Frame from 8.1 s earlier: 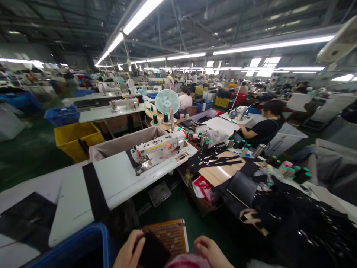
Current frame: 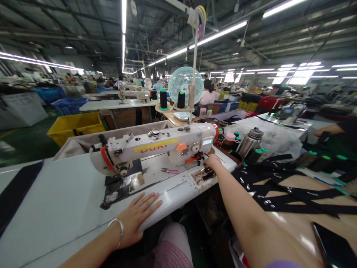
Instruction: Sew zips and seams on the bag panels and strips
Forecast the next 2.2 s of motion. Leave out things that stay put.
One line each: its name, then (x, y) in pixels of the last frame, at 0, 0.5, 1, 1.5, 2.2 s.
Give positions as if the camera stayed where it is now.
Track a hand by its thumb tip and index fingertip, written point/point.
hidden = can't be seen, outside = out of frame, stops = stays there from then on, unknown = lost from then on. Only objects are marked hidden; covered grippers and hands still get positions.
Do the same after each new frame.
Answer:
short black zipper strip: hidden (163, 201) (147, 247) (146, 267) outside
short black zipper strip: hidden (187, 225) (175, 250) (161, 260) outside
left hand: (137, 228)/(162, 203) (160, 203)/(169, 198) (148, 228)/(157, 222) (152, 242)/(160, 243) (152, 240)/(156, 248)
right hand: (205, 158)/(208, 158) (172, 231)/(178, 232) (178, 211)/(159, 215) (156, 216)/(135, 225) (155, 219)/(133, 226)

